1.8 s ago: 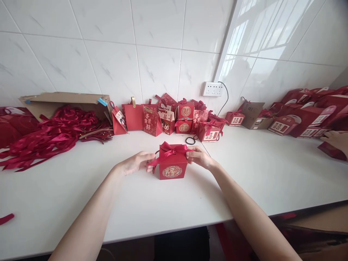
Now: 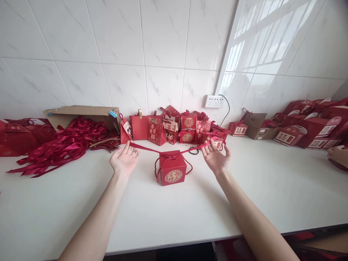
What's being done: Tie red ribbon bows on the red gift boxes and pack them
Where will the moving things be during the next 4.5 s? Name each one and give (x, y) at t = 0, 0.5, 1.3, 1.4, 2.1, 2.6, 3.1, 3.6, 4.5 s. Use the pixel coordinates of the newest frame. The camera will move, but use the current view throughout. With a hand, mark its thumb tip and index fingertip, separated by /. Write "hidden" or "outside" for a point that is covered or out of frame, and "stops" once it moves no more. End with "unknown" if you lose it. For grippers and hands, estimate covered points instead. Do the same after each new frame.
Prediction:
left hand: (122, 147)/(127, 142) (121, 149)/(126, 143) (123, 149)/(124, 149) (123, 149)/(123, 151) (124, 149)/(122, 156) (126, 150)/(124, 157) (128, 149)/(125, 155) (128, 150)/(125, 155) (160, 158)/(160, 150)
right hand: (223, 144)/(213, 138) (223, 144)/(213, 139) (221, 144)/(215, 146) (220, 144)/(216, 148) (219, 145)/(218, 154) (218, 146)/(218, 154) (217, 145)/(217, 154) (217, 144)/(216, 155) (213, 143)/(207, 149)

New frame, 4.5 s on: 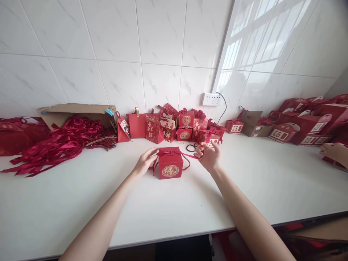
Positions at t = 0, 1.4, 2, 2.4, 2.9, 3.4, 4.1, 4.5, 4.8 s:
red gift box with gold emblem and cord handles: (170, 164) (176, 185) (177, 185) (178, 185) (179, 186) (178, 189) stops
red satin ribbon: (170, 153) (175, 175) (177, 174) (179, 173) (180, 173) (180, 174) (179, 173) (177, 168) (175, 165)
left hand: (158, 156)/(157, 149) (172, 171)/(174, 171) (176, 164)/(175, 168) (177, 165)/(175, 167) (175, 165)/(175, 166) (177, 169)/(174, 170) (175, 167)/(170, 170) (176, 165)/(169, 170) (160, 154)/(166, 154)
right hand: (210, 141)/(204, 147) (174, 169)/(177, 173) (176, 167)/(179, 170) (176, 166)/(179, 168) (178, 168)/(181, 169) (179, 166)/(180, 168) (180, 172)/(183, 170) (178, 173)/(180, 171) (182, 171)/(187, 171)

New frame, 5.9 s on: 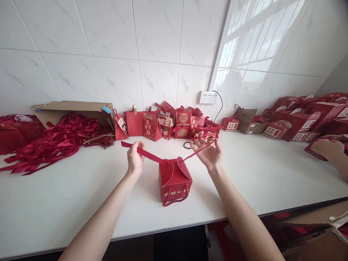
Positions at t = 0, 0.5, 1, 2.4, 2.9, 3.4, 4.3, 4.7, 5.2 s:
red gift box with gold emblem and cord handles: (175, 182) (175, 182) (174, 181) (174, 186) (175, 191) (176, 196) (174, 189) (174, 188) (173, 192)
red satin ribbon: (173, 161) (173, 161) (173, 163) (173, 166) (175, 166) (180, 152) (179, 167) (181, 165) (175, 169)
left hand: (138, 141)/(141, 146) (136, 144)/(140, 148) (159, 160)/(154, 167) (137, 182)/(131, 185) (120, 143)/(124, 143) (159, 114)/(165, 112) (168, 163)/(160, 159) (162, 178)/(159, 175) (138, 174)/(132, 184)
right hand: (215, 138)/(214, 141) (217, 135)/(215, 137) (177, 154)/(178, 157) (230, 137)/(226, 145) (227, 122)/(221, 131) (185, 122)/(183, 129) (181, 133)/(182, 138) (218, 134)/(216, 140) (231, 129)/(229, 136)

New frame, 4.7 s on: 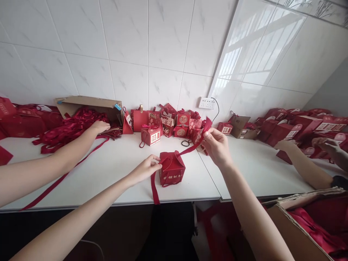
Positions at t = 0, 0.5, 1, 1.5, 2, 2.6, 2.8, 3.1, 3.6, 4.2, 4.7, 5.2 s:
red gift box with gold emblem and cord handles: (172, 169) (172, 170) (170, 170) (171, 171) (171, 171) (171, 171) (171, 173) (168, 179) (169, 181) (167, 185) (159, 186) (171, 179)
red satin ribbon: (178, 154) (174, 155) (171, 148) (173, 131) (173, 130) (175, 130) (175, 131) (174, 133) (174, 134) (173, 132) (170, 150) (175, 141)
left hand: (162, 164)/(160, 163) (146, 158)/(141, 166) (159, 121)/(166, 126) (171, 121)/(175, 118) (172, 125)/(163, 99) (176, 128)/(175, 132) (174, 127)/(171, 132) (174, 123)/(172, 127) (170, 125)/(168, 129) (173, 122)/(170, 129) (150, 114)/(147, 119) (161, 111)/(157, 117)
right hand: (204, 132)/(204, 137) (213, 129)/(213, 135) (188, 124)/(188, 129) (178, 119)/(177, 122) (174, 118)/(174, 119) (179, 116)/(177, 119) (182, 117)/(181, 118) (181, 119)/(179, 119) (182, 119)/(181, 121) (176, 121)/(178, 118) (189, 114)/(190, 118) (182, 113)/(183, 117)

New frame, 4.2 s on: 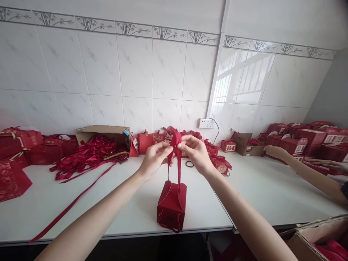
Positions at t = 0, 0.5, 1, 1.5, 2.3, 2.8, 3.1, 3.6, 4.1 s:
red gift box with gold emblem and cord handles: (172, 207) (165, 208) (175, 201) (167, 214) (165, 214) (166, 213) stops
red satin ribbon: (175, 155) (174, 171) (178, 163) (171, 158) (166, 165) (168, 163) (168, 171) (167, 188) (168, 198)
left hand: (174, 146)/(173, 152) (156, 141)/(153, 145) (164, 138)/(161, 142) (176, 147)/(176, 149) (170, 145)/(170, 152) (172, 152)/(168, 162) (161, 151)/(163, 158) (127, 181)/(128, 184) (117, 199)/(116, 201)
right hand: (177, 145)/(179, 142) (187, 139)/(190, 141) (182, 139)/(183, 141) (173, 146)/(177, 139) (166, 168)/(169, 167) (172, 163)/(166, 159) (180, 156)/(177, 153) (208, 179)/(209, 173) (216, 191)/(220, 186)

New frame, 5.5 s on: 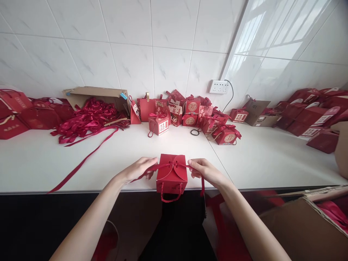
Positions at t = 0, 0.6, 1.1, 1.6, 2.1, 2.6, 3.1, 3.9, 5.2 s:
left hand: (160, 159)/(154, 172) (158, 164)/(151, 173) (158, 166)/(151, 174) (158, 169)/(150, 176) (161, 169)/(153, 179) (161, 185)/(160, 150) (171, 181)/(174, 156) (159, 165)/(159, 172) (160, 170)/(151, 177)
right hand: (186, 161)/(193, 171) (186, 167)/(193, 173) (187, 168)/(192, 174) (188, 168)/(195, 173) (186, 169)/(190, 177) (193, 169)/(193, 152) (178, 183)/(177, 156) (189, 163)/(190, 174) (191, 168)/(196, 177)

